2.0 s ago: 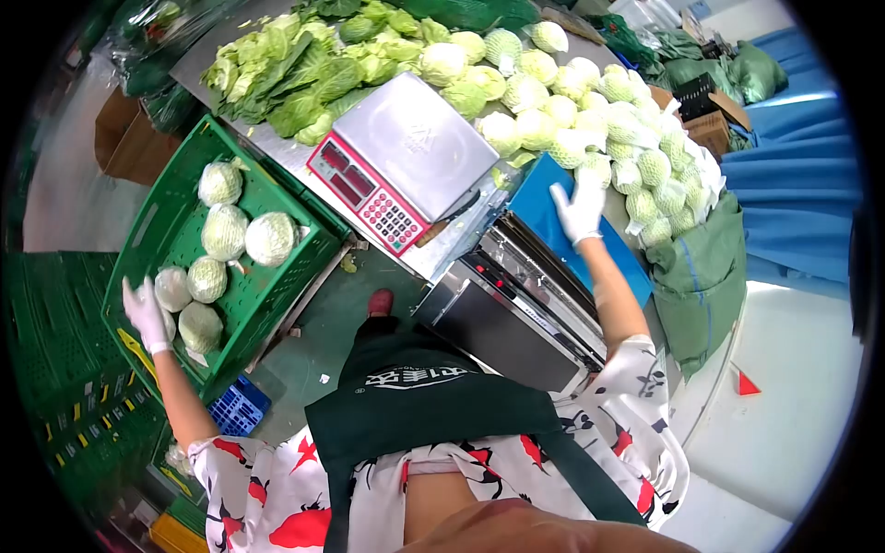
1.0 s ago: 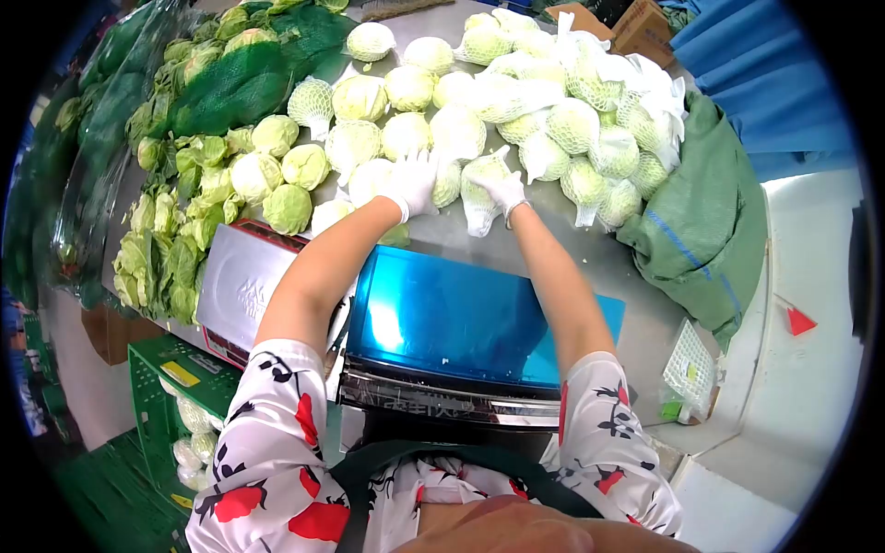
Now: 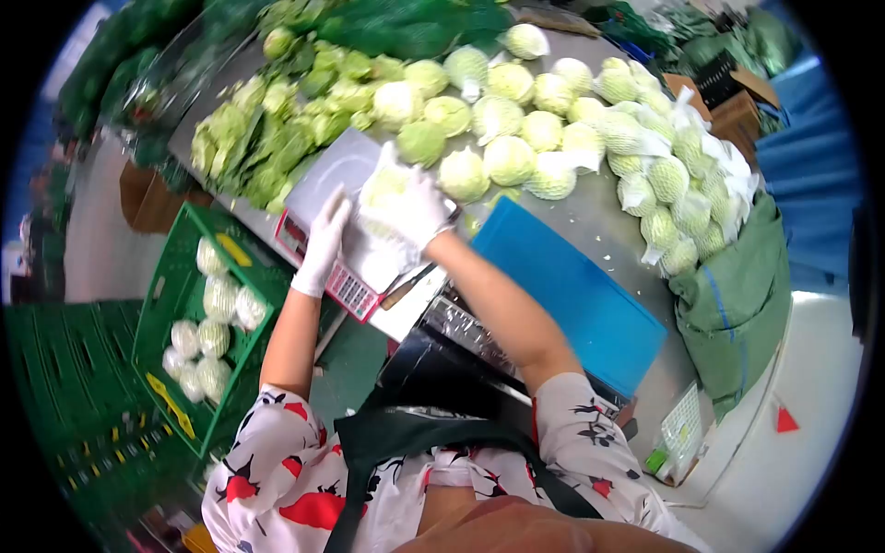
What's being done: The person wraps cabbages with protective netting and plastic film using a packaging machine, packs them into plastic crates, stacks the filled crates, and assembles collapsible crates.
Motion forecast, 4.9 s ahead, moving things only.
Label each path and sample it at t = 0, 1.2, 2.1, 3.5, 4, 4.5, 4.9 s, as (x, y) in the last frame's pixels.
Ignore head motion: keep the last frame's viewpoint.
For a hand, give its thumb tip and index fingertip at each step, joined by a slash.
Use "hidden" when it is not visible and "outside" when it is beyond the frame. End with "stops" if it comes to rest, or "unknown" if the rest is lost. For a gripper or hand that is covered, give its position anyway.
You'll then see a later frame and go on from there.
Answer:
cabbage in white foam net: (391, 200) (480, 223) (589, 327) (485, 431) (484, 424) (468, 443) (474, 450)
clear plastic wrapping film: hidden hidden (526, 369) (497, 411) (490, 429) (468, 442) hidden
left hand: (343, 202)/(343, 188) (474, 248)/(459, 209) (472, 339)/(484, 313) (490, 420)/(478, 432) (417, 426)/(443, 415) (442, 440)/(443, 435) (457, 427)/(474, 402)
right hand: (367, 211)/(420, 166) (491, 221)/(500, 203) (579, 396)/(588, 390) (525, 426)/(489, 437) (528, 453)/(520, 452) (453, 432)/(452, 433) (489, 426)/(483, 420)

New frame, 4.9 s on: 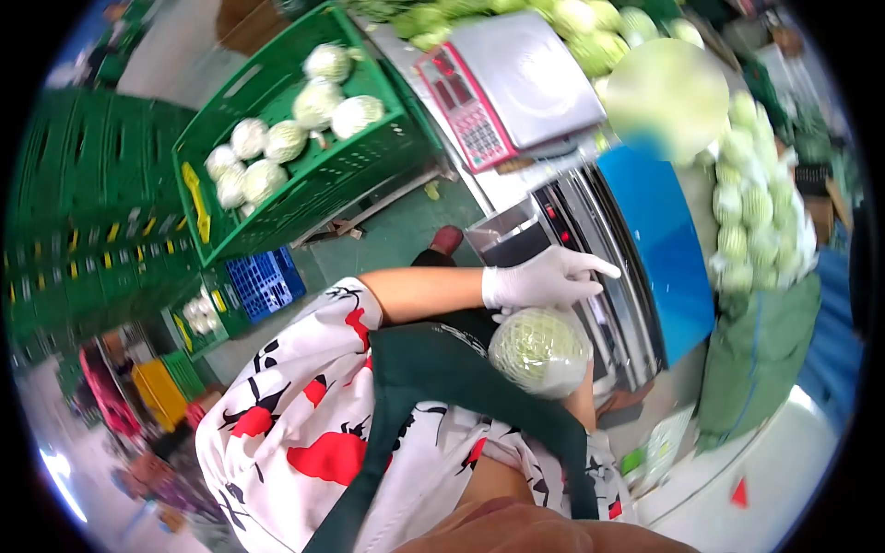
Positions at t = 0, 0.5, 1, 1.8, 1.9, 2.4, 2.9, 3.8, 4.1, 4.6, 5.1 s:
cabbage in white foam net: (541, 351) (383, 236) (215, 128) (248, 120) (248, 122) (198, 256) (166, 313) (184, 319) (180, 320) (174, 307) (179, 307)
green plastic crate with yellow handles: (290, 138) (290, 138) (290, 138) (285, 140) (281, 144) (222, 266) (186, 324) (188, 342) (180, 338) (174, 328) (172, 327)
left hand: (593, 295)/(612, 277) (376, 192)/(406, 194) (236, 163)/(254, 151) (188, 188)/(194, 199) (186, 196)/(194, 205) (169, 335)/(181, 334) (157, 384)/(164, 380) (168, 358)/(178, 359) (163, 354)/(168, 355) (153, 346)/(150, 349) (197, 354)/(207, 354)
right hand: (559, 334)/(552, 326) (522, 230)/(512, 220) (390, 144)/(389, 149) (379, 30)/(388, 34) (376, 30)/(386, 33) (261, 144)/(273, 153) (184, 231)/(192, 237) (192, 293)/(193, 300) (190, 310)/(192, 315) (193, 305)/(199, 306) (194, 327)/(202, 323)

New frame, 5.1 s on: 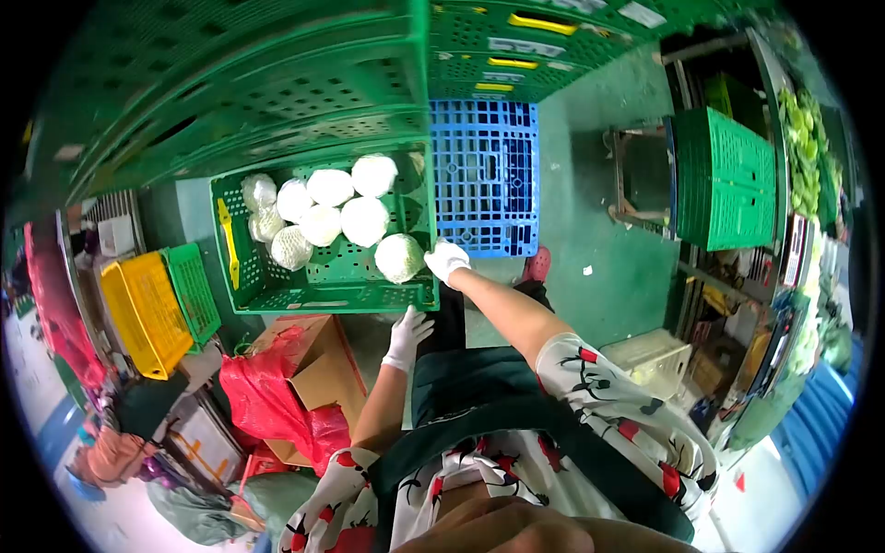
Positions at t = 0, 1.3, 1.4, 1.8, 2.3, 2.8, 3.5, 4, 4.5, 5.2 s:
green plastic crate with yellow handles: (326, 228) (350, 224) stops
green collapsible plastic crate: (740, 180) (740, 180) (740, 180) (740, 180) (747, 194) (735, 185) (737, 185) (743, 191) (763, 192) (754, 189)
left hand: (409, 307)/(419, 309) (439, 298)/(445, 307) (490, 299)/(486, 308) (651, 276)/(644, 274) (744, 225)/(739, 213) (751, 202)/(753, 186) (753, 196)/(747, 179) (774, 169)/(776, 160) (778, 175)/(782, 163) (772, 227)/(770, 229)
right hand: (427, 253)/(439, 249) (617, 349)/(607, 352) (602, 383)/(608, 385) (636, 357)/(628, 358) (686, 357)/(679, 356) (735, 298)/(730, 297) (763, 216)/(757, 212) (753, 205)/(753, 193) (788, 247)/(783, 252) (794, 207)/(792, 205)

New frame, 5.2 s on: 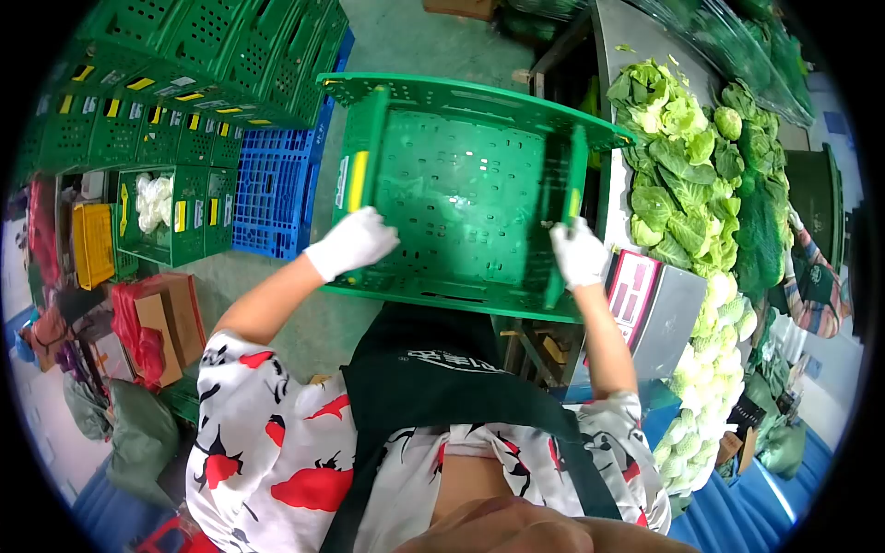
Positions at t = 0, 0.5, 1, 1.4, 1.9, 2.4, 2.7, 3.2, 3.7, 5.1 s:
green collapsible plastic crate: (459, 196) (496, 204) (523, 217) stops
cabbage in white foam net: hidden hidden hidden (706, 420) (706, 420) (708, 418) (723, 427) (691, 366) (698, 381) (695, 329)
cabbage in white foam net: hidden hidden (679, 395) (679, 395) (679, 395) (679, 395) (679, 395) (675, 385) (691, 425) (678, 357)
left hand: (394, 243)/(379, 244) (431, 254)/(448, 244) (589, 411)/(607, 412) (681, 428)/(689, 418) (710, 388)/(713, 380) (716, 402)/(718, 395) (726, 422)/(726, 409) (681, 351)/(684, 321) (698, 361)/(730, 341) (689, 349)/(688, 303)
right hand: (560, 225)/(573, 225) (612, 311)/(623, 310) (576, 454)/(578, 440) (653, 484)/(652, 475) (690, 413)/(682, 408) (714, 427)/(707, 416) (720, 433)/(721, 416) (683, 389)/(679, 384) (701, 438)/(697, 423) (664, 376)/(701, 362)

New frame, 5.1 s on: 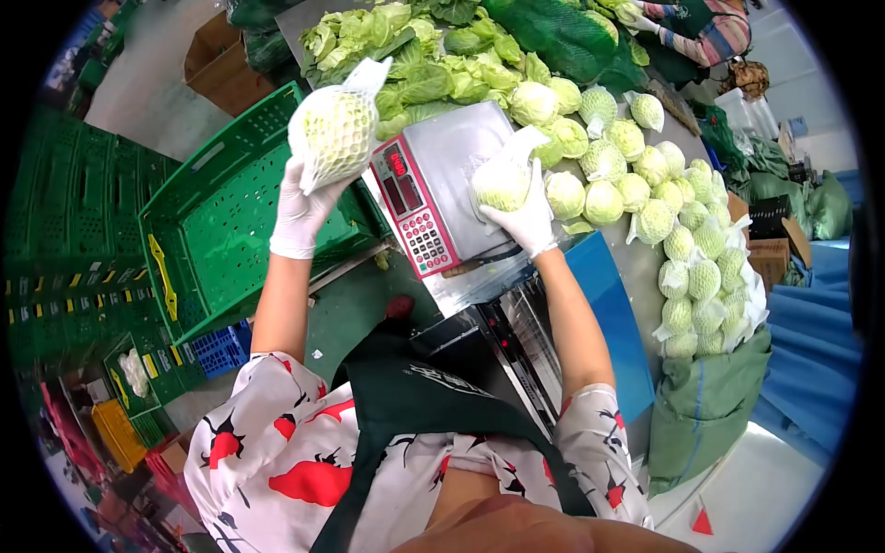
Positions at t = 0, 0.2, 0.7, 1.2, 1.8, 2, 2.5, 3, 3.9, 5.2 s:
cabbage in white foam net: (333, 131) (399, 150) (607, 344) (604, 339) (605, 340) (604, 340) (604, 340) (604, 340) (502, 406) (427, 395)
cabbage in white foam net: (502, 182) (526, 192) (614, 384) (612, 380) (611, 382) (611, 382) (611, 382) (611, 382) (527, 444) (459, 440)
clear plastic wrapping film: hidden hidden hidden hidden hidden hidden (561, 383) (642, 370) (534, 414) (448, 420)
left hand: (303, 150)/(330, 126) (370, 171)/(390, 146) (595, 372)/(609, 313) (601, 353)/(604, 312) (597, 351)/(611, 314) (585, 330)/(592, 290) (535, 325)/(544, 320) (606, 351)/(661, 307) (510, 412)/(500, 404) (417, 390)/(417, 394)
right hand: (484, 211)/(538, 161) (530, 192)/(537, 175) (618, 389)/(633, 382) (618, 398)/(642, 384) (629, 394)/(641, 383) (638, 423)/(643, 418) (589, 438)/(591, 428) (618, 428)/(669, 405) (544, 461)/(530, 445) (456, 456)/(457, 454)

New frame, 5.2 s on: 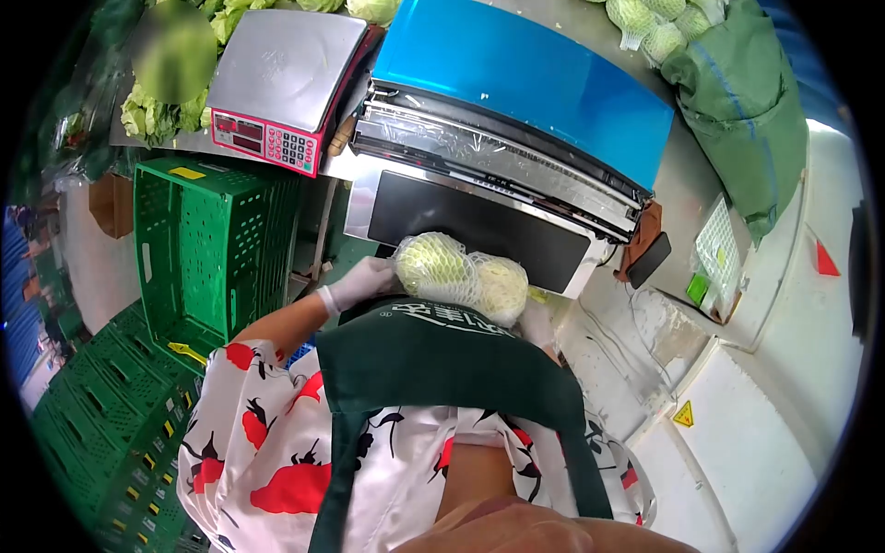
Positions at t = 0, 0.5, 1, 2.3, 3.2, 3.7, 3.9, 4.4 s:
cabbage in white foam net: (434, 267) (430, 295) (330, 171) (208, 215) stops
cabbage in white foam net: (495, 290) (524, 315) (385, 212) hidden hidden hidden (227, 228) (227, 228)
cabbage in white foam net: outside outside outside outside outside (266, 40) (273, 42) (548, 67)
clear plastic wrapping film: (465, 278) (472, 301) (300, 203) hidden hidden hidden hidden hidden
left hand: (398, 272)/(404, 276) (445, 216)/(469, 232) (189, 225)/(231, 173) outside (298, 5)/outside (146, 90)/(129, 92) (235, 47)/(229, 43) (542, 98)/(497, 36)
right hand: (509, 308)/(510, 305) (480, 269)/(476, 258) (377, 178)/(361, 157) outside outside/(487, 5) outside (287, 20)/(310, 13) (580, 51)/(576, 45)

